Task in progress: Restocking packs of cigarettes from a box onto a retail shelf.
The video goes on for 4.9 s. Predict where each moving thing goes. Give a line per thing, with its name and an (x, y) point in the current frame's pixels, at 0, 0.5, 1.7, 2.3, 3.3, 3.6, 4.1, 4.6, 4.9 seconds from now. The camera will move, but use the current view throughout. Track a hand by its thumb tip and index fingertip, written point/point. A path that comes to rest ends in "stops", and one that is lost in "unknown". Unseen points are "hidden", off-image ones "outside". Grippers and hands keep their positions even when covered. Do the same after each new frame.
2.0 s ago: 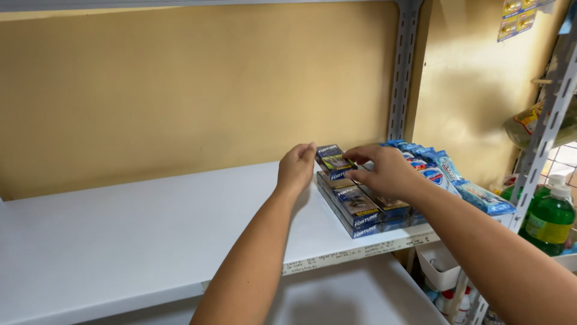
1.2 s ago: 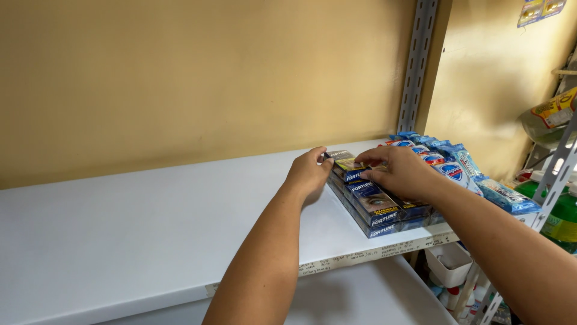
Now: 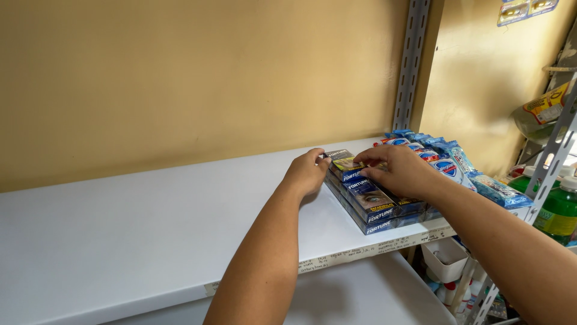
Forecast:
left hand: (329, 159)/(321, 151) (328, 159)/(321, 151) (431, 185)/(445, 157) outside outside outside outside outside outside
right hand: (363, 173)/(356, 161) (362, 174)/(356, 161) (470, 170)/(460, 142) outside outside outside outside outside outside

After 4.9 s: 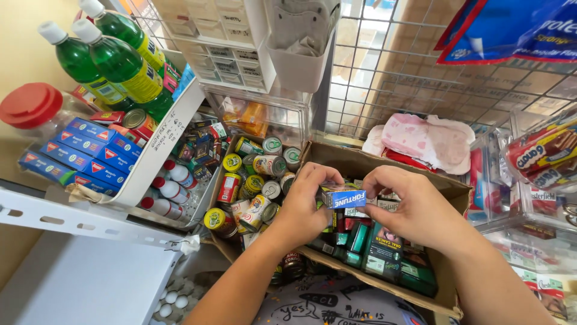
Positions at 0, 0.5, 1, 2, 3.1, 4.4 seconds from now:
blue Fortune cigarette pack: (344, 197) (348, 193) (366, 167) (374, 148) (250, 231) hidden
left hand: (326, 208)/(337, 184) (351, 195)/(356, 186) (346, 188)/(354, 150) (352, 136)/(355, 124) (222, 197)/(251, 186) unknown
right hand: (365, 209)/(368, 193) (372, 212)/(375, 173) (376, 183)/(382, 149) (405, 128)/(382, 113) (274, 254)/(254, 233) unknown

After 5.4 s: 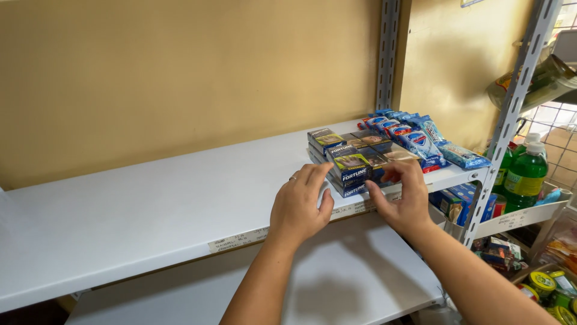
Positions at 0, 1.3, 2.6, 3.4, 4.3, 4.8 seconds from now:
left hand: (327, 191)/(329, 165) (330, 200)/(335, 157) (329, 199)/(324, 159) (322, 192)/(320, 161) (478, 267)/(494, 250) outside
right hand: (367, 185)/(385, 163) (361, 196)/(367, 170) (362, 196)/(367, 172) (363, 196)/(373, 171) outside outside

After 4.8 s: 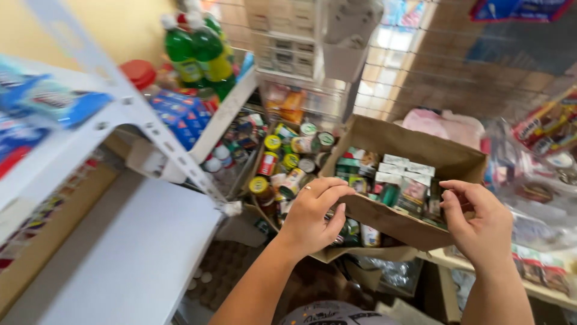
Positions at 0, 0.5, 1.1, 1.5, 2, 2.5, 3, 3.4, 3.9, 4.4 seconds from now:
teal Chesterfield cigarette pack: (412, 194) (412, 194) (412, 194) (412, 194) (417, 200) (422, 158) (407, 158) (416, 159) stops
open cardboard box of cigarette packs: (401, 182) (400, 183) (394, 193) (396, 189) (390, 190) stops
left hand: (342, 206)/(349, 192) (356, 210)/(361, 196) (360, 225)/(360, 209) (380, 222)/(385, 181) (392, 231)/(422, 182) (418, 201)/(416, 133) (398, 162)/(389, 147) (414, 174)/(392, 137) (405, 152)/(406, 153) (403, 146)/(404, 150)
right hand: (449, 194)/(447, 184) (453, 226)/(450, 219) (467, 230)/(465, 222) (473, 224)/(470, 216) (464, 222)/(460, 217) (442, 195)/(446, 167) (406, 191)/(411, 138) (401, 189)/(414, 135) (433, 140)/(420, 129) (424, 140)/(407, 139)

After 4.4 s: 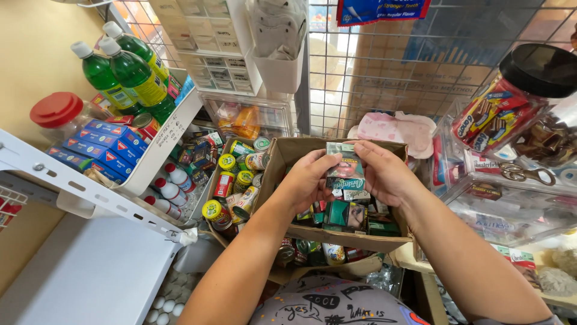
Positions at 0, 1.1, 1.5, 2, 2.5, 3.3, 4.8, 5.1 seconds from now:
teal Chesterfield cigarette pack: (345, 166) (271, 191) (201, 261) outside outside hidden hidden hidden
left hand: (337, 154)/(342, 157) (271, 198)/(266, 177) (180, 229)/(216, 221) (85, 304)/(141, 281) outside unknown
right hand: (359, 146)/(345, 146) (298, 211)/(290, 189) (228, 270)/(212, 251) outside outside unknown

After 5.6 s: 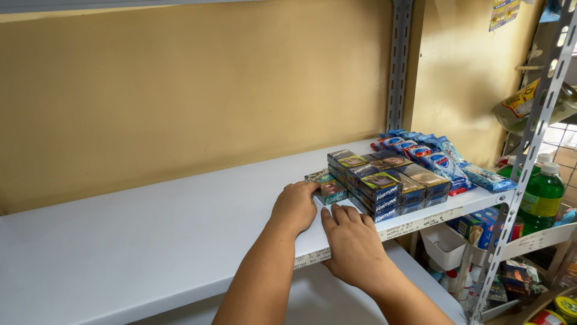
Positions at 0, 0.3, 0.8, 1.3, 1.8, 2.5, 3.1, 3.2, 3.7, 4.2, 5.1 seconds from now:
left hand: (308, 199)/(318, 187) (308, 201)/(318, 186) (309, 202)/(318, 184) (299, 198)/(297, 167) (345, 199)/(356, 171) outside outside outside outside outside outside
right hand: (328, 260)/(325, 208) (329, 259)/(324, 207) (332, 257)/(325, 207) (334, 255)/(322, 209) (364, 259)/(356, 230) outside outside outside outside outside outside

